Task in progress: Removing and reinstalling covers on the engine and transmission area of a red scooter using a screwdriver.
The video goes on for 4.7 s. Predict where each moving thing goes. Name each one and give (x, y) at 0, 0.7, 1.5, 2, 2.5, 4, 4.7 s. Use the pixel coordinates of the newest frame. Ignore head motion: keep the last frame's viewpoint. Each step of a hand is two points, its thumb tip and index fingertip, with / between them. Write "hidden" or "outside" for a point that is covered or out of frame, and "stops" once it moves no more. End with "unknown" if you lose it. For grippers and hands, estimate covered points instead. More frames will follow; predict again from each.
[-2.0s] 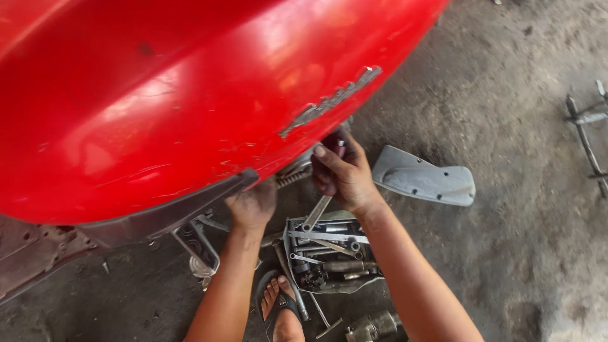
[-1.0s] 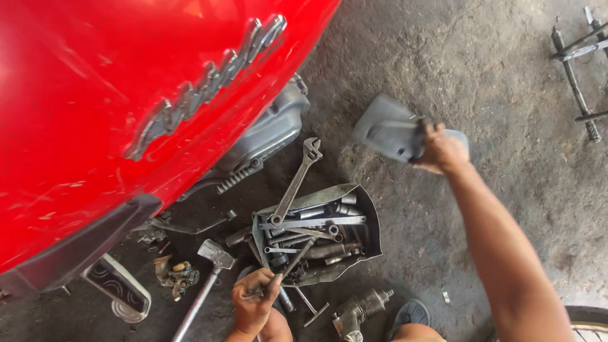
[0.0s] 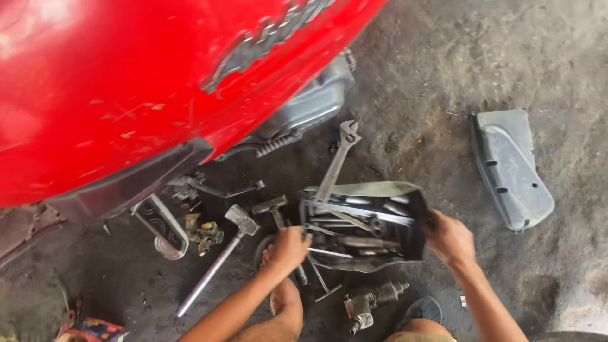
red-handled screwdriver: (318, 250) (344, 224) (341, 202) (337, 189) (308, 228) (296, 234) (263, 226)
cut plastic container of tools: (364, 227) (428, 250) stops
adjustable wrench: (336, 164) (388, 164) stops
small metal screw: hidden hidden (329, 154) (308, 173) (275, 201) (275, 192) (230, 161)
left hand: (312, 235)/(305, 237) (337, 200)/(334, 202) (332, 156)/(326, 151) (287, 196)/(287, 194) (280, 209)/(278, 205) (267, 192)/(276, 188) (223, 165)/(228, 157)
right hand: (423, 226)/(428, 216) (338, 242)/(338, 244) (332, 217)/(336, 215) (327, 199)/(333, 203) (300, 228)/(299, 222) (302, 264)/(302, 233) (275, 258)/(277, 229)

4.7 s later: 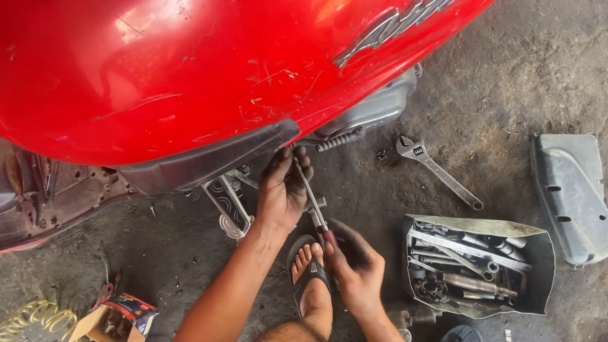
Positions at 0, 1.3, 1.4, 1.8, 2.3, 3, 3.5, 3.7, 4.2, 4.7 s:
red-handled screwdriver: (319, 217) (306, 208) (302, 208) (302, 207) (303, 204) (306, 203) (313, 205) (315, 201) (312, 207) (305, 207)
right hand: (329, 249)/(331, 221) (319, 208)/(303, 194) (321, 217)/(305, 200) (311, 225)/(299, 211) (314, 232)/(309, 203) (315, 236)/(316, 210) (321, 233)/(326, 207) (318, 243)/(310, 221) (313, 231)/(322, 217) (303, 227)/(310, 209)

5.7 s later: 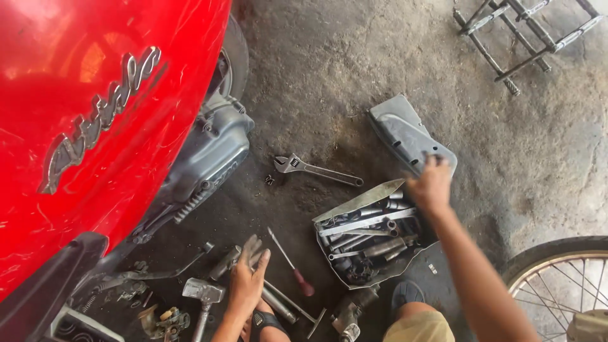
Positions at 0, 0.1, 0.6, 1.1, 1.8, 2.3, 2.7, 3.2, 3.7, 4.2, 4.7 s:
grey plastic air filter cover: (410, 138) (408, 137) (393, 136) (292, 208) (235, 181) (217, 153) (202, 141) (271, 196) (285, 221) (266, 195) (255, 199)
left hand: (268, 250)/(251, 235) (269, 257)/(260, 244) (273, 260)/(269, 247) (237, 249)/(217, 232) (179, 250)/(168, 231) (167, 231)/(169, 227) (162, 225)/(162, 231) (227, 271)/(223, 244) (262, 278)/(242, 224) (258, 259)/(245, 223) (254, 257)/(246, 232)
right hand: (403, 175)/(428, 151) (414, 175)/(450, 143) (429, 177)/(450, 123) (360, 204)/(323, 159) (285, 137)/(302, 97) (256, 102)/(266, 68) (241, 89)/(254, 52) (315, 132)/(318, 116) (330, 165)/(317, 158) (285, 217)/(283, 215) (268, 235)/(265, 233)

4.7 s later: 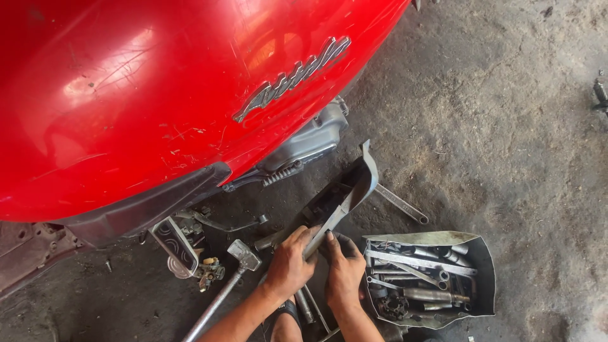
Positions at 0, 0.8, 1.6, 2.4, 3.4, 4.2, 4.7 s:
grey plastic air filter cover: (339, 201) (334, 205) (413, 152) (337, 122) (351, 107) (357, 94) (361, 87)
left hand: (315, 251)/(319, 225) (312, 252)/(308, 226) (258, 205)/(260, 190) (256, 190)/(244, 181) (228, 182)/(230, 180) (226, 185)/(219, 183) (320, 241)/(319, 229)
right hand: (331, 237)/(328, 234) (357, 237)/(353, 233) (462, 158)/(428, 145) (366, 103)/(332, 90) (316, 124)/(317, 111) (319, 116)/(321, 109) (357, 208)/(325, 216)

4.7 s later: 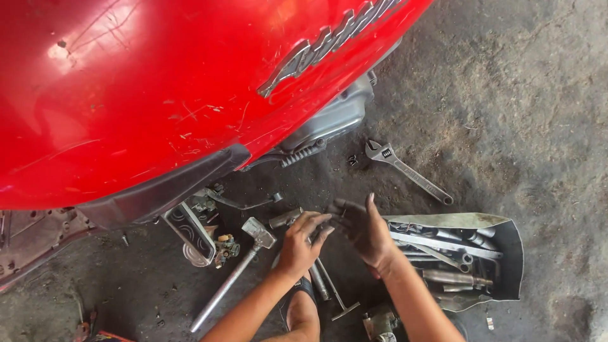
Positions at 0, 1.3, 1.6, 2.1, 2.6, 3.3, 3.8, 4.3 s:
red-handled screwdriver: hidden (311, 246) (304, 250) (294, 255) (261, 236) (253, 233) (250, 237) (250, 237)
small dark screw: (332, 218) (277, 198) (272, 198) (255, 195) hidden hidden hidden hidden
left hand: (330, 230)/(330, 216) (271, 200)/(279, 198) (264, 200)/(274, 197) (248, 198)/(260, 194) (222, 173)/(223, 163) (223, 190)/(235, 181) (241, 197)/(249, 193) (241, 198)/(253, 196)
right hand: (372, 195)/(336, 202) (321, 272)/(321, 248) (319, 273)/(318, 253) (312, 268)/(299, 262) (269, 247)/(268, 233) (271, 237)/(258, 244) (261, 262)/(264, 235) (276, 273)/(258, 248)

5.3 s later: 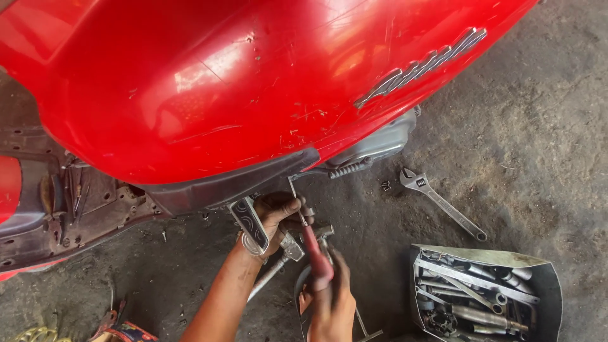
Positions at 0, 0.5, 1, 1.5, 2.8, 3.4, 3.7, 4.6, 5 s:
red-handled screwdriver: (308, 231) (302, 230) (312, 227) (306, 231) (415, 291) (426, 297) (415, 291) (401, 261) (418, 222)
small dark screw: hidden hidden hidden hidden (378, 180) (371, 181) (393, 197) (383, 183) (397, 152)
left hand: (297, 201)/(303, 201) (296, 197)/(297, 196) (293, 191)/(300, 191) (295, 189)/(300, 188) (378, 180)/(380, 178) (374, 180)/(370, 178) (390, 196)/(391, 198) (386, 193)/(388, 190) (400, 170)/(393, 156)
right hand: (327, 267)/(322, 258) (313, 272)/(316, 252) (323, 264)/(324, 244) (304, 259)/(305, 251) (413, 314)/(406, 312) (424, 317)/(415, 318) (414, 313)/(412, 312) (413, 289)/(406, 292) (422, 247)/(420, 256)

